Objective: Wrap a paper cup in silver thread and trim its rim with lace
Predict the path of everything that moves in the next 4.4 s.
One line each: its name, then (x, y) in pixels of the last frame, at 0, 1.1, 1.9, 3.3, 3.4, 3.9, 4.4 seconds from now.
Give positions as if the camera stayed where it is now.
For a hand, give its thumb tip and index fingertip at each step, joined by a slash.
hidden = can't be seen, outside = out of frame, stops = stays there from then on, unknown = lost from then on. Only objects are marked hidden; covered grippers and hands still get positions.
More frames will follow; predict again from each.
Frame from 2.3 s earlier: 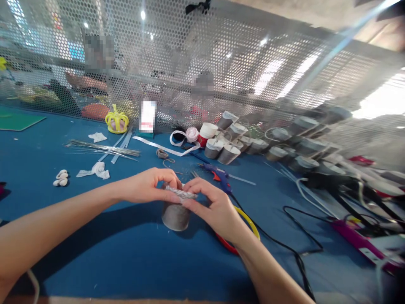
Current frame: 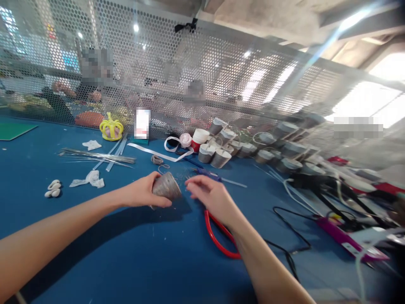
paper cup wrapped in silver thread: (166, 187) (163, 197) stops
blue hot glue gun: (208, 174) (204, 186) (203, 187) (195, 185) stops
left hand: (173, 206)/(167, 185) (161, 210)/(165, 190) (161, 209)/(164, 191) stops
right hand: (188, 183)/(187, 184) (196, 197)/(201, 206) (197, 198)/(215, 213) (191, 193)/(199, 206) (191, 193)/(199, 207) (192, 196)/(200, 209) (192, 199)/(201, 211)

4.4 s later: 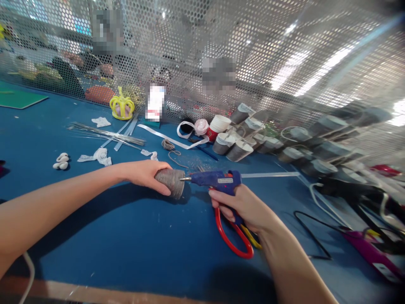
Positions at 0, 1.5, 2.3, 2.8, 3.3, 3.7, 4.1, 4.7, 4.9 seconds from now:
paper cup wrapped in silver thread: (171, 182) (178, 171) (179, 173) (178, 173) (180, 175) (178, 171) (183, 179) (188, 186) (188, 186)
blue hot glue gun: (218, 181) (233, 177) (231, 176) (232, 177) (233, 176) (230, 180) (243, 167) (226, 168) (225, 169)
white lace strip: (151, 155) (151, 155) (151, 155) (151, 155) (151, 155) (151, 155) (151, 155) (162, 172) (164, 173)
left hand: (170, 194)/(174, 178) (171, 185)/(182, 159) (173, 189)/(183, 160) (177, 190)/(182, 160) (177, 192)/(184, 162) (181, 184)/(180, 164) (186, 192)/(181, 174) (166, 174)/(173, 162) (161, 171)/(165, 167)
right hand: (205, 191)/(215, 205) (216, 183)/(226, 200) (214, 183)/(222, 199) (216, 184)/(224, 201) (216, 184)/(223, 200) (214, 187)/(223, 205) (228, 175)/(231, 183) (227, 170)/(232, 182) (226, 171)/(229, 182)

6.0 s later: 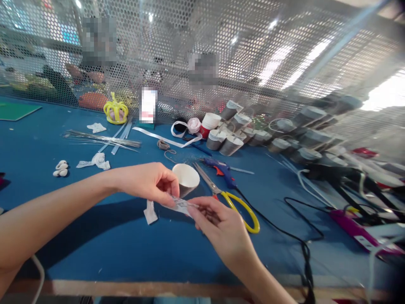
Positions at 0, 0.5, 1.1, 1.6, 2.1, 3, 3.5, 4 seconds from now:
paper cup wrapped in silver thread: (185, 181) (185, 181) (185, 181) (185, 180) (181, 190) (179, 205) (183, 213) (181, 209)
white lace strip: (174, 204) (176, 191) (175, 188) (175, 185) (176, 185) (178, 190) (180, 192) (181, 186)
left hand: (175, 206)/(174, 201) (173, 188)/(167, 187) (174, 187)/(167, 185) (174, 183)/(167, 183) (177, 183)/(167, 181) (176, 188)/(163, 183) (177, 191)/(173, 185) (177, 183)/(168, 186)
right hand: (189, 206)/(187, 209) (192, 193)/(192, 196) (192, 190)/(193, 196) (191, 188)/(192, 186) (194, 189)/(192, 182) (197, 195)/(195, 187) (200, 195)/(199, 187) (198, 194)/(194, 181)

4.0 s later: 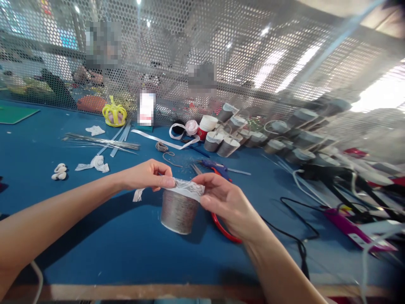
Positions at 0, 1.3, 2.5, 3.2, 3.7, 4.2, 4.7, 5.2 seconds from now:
left hand: (176, 185)/(166, 188) (175, 182)/(166, 184) (178, 182)/(167, 185) (180, 182)/(168, 185) (178, 189)/(176, 186) (176, 194)/(171, 191) (178, 194)/(172, 192) (175, 190)/(169, 188)
right hand: (196, 195)/(193, 182) (200, 182)/(198, 184) (189, 183)/(186, 177) (187, 180)/(185, 174) (188, 184)/(194, 193) (185, 192)/(189, 196) (182, 187)/(185, 190) (197, 180)/(191, 177)

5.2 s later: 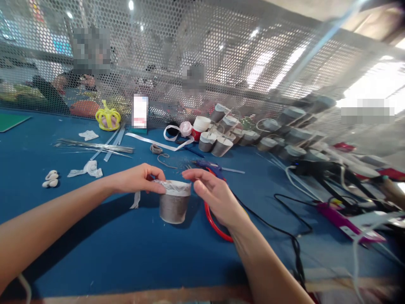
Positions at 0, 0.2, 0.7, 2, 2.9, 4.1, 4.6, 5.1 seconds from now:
paper cup wrapped in silver thread: (174, 203) (176, 208) (176, 211) (178, 206) (187, 195) (167, 178) (164, 178) (161, 175)
blue hot glue gun: (211, 168) (211, 168) (211, 168) (211, 168) (211, 168) (210, 167) (213, 163) (217, 179)
white lace strip: (170, 187) (171, 189) (171, 188) (172, 190) (181, 192) (169, 198) (158, 198) (158, 193)
left hand: (167, 192)/(162, 190) (165, 193)/(158, 190) (167, 191)/(160, 188) (171, 192)/(166, 195) (178, 208)/(191, 199) (179, 192)/(171, 173) (170, 191)/(164, 172) (166, 183)/(162, 173)
right hand: (188, 181)/(183, 178) (189, 180)/(180, 178) (196, 180)/(188, 189) (175, 186)/(178, 192) (184, 188)/(182, 189) (212, 168)/(214, 166) (203, 175)/(202, 178) (201, 191)/(218, 204)

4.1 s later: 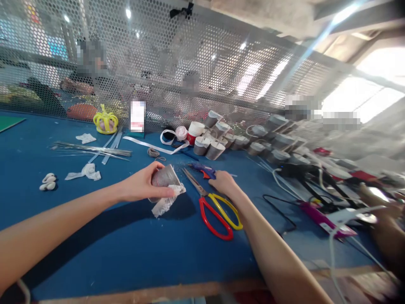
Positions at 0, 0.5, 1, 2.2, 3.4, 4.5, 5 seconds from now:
paper cup wrapped in silver thread: (166, 180) (162, 180) (159, 178) (161, 174) (165, 177) (161, 173) (160, 171)
blue hot glue gun: (204, 171) (207, 166) (211, 181) (213, 180) (215, 175) (216, 179) (221, 169)
white lace strip: (167, 199) (157, 200) (157, 195) (159, 191) (159, 196) (163, 186) (161, 184)
left hand: (177, 193)/(169, 175) (168, 193)/(162, 175) (164, 185)/(160, 175) (166, 183)/(162, 172) (170, 193)/(168, 169) (167, 176)/(164, 170) (165, 169)/(161, 167)
right hand: (207, 171)/(208, 169) (199, 177)/(198, 180) (197, 192)/(213, 204) (197, 188)/(215, 207) (200, 183)/(210, 198) (200, 187)/(212, 203) (208, 176)/(207, 181)

